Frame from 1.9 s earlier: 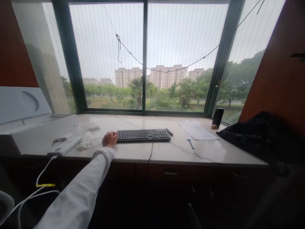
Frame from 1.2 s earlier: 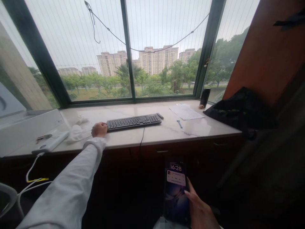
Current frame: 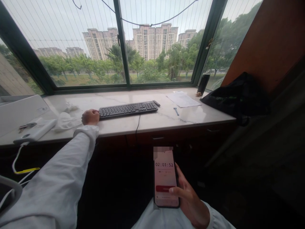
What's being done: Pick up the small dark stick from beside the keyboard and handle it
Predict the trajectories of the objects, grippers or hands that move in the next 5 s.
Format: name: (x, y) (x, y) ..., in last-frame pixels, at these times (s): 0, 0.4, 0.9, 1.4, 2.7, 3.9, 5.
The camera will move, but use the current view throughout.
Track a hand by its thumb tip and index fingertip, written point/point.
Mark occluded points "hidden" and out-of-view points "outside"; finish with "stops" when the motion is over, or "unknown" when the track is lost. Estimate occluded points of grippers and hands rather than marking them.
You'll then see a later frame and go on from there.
black smartphone: (165, 177) (165, 177) (165, 180) (164, 180) (166, 179) (205, 111) (198, 108)
right hand: (171, 187)/(172, 162) (176, 176)/(171, 162) (179, 168)/(161, 165) (175, 168)/(158, 167) (177, 169)/(161, 165) (206, 108)/(209, 110) (191, 104)/(197, 104)

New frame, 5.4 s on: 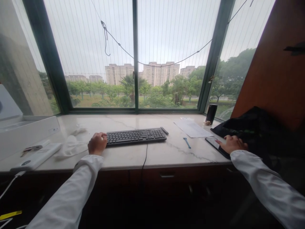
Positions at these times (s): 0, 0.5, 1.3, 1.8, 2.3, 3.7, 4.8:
left hand: (104, 136)/(106, 136) (176, 167)/(169, 158) (206, 201)/(201, 193) (200, 198)/(191, 187) (225, 216)/(211, 203) outside/(210, 215) (125, 165)/(127, 162)
right hand: (217, 139)/(224, 138) (155, 135)/(157, 136) (130, 163)/(128, 167) (132, 171)/(130, 174) (130, 181)/(129, 184) (129, 168)/(128, 173) (166, 134)/(168, 136)

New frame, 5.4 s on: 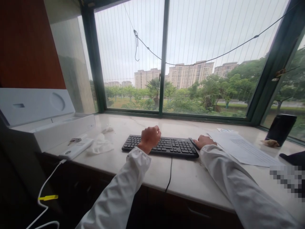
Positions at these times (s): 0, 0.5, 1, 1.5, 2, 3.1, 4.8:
small dark stick: (194, 143) (197, 131) (193, 135) (190, 136) (199, 129) (195, 131) (194, 134)
left hand: (159, 130)/(158, 132) (164, 132)/(161, 132) (170, 154)/(172, 137) (165, 154)/(169, 136) (185, 146)/(185, 144) (189, 146)/(188, 146) (188, 145)/(187, 144)
right hand: (193, 140)/(198, 142) (196, 133)/(200, 135) (190, 136)/(193, 141) (187, 139)/(190, 142) (192, 126)/(196, 134) (189, 129)/(191, 136) (188, 131)/(190, 138)

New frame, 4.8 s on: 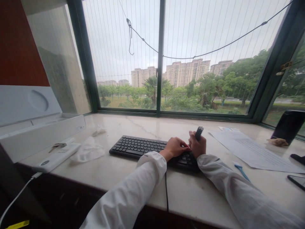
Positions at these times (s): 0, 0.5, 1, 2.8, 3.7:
small dark stick: (198, 135) (196, 136) (199, 137) (197, 136) (189, 133)
left hand: (190, 148)/(188, 147) (190, 149)/(188, 147) (191, 150)/(188, 148) (189, 149)/(188, 148) (182, 139)/(182, 137)
right hand: (190, 132)/(192, 140) (187, 133)/(191, 142) (189, 133)/(194, 141) (189, 132)/(192, 140) (183, 138)/(183, 139)

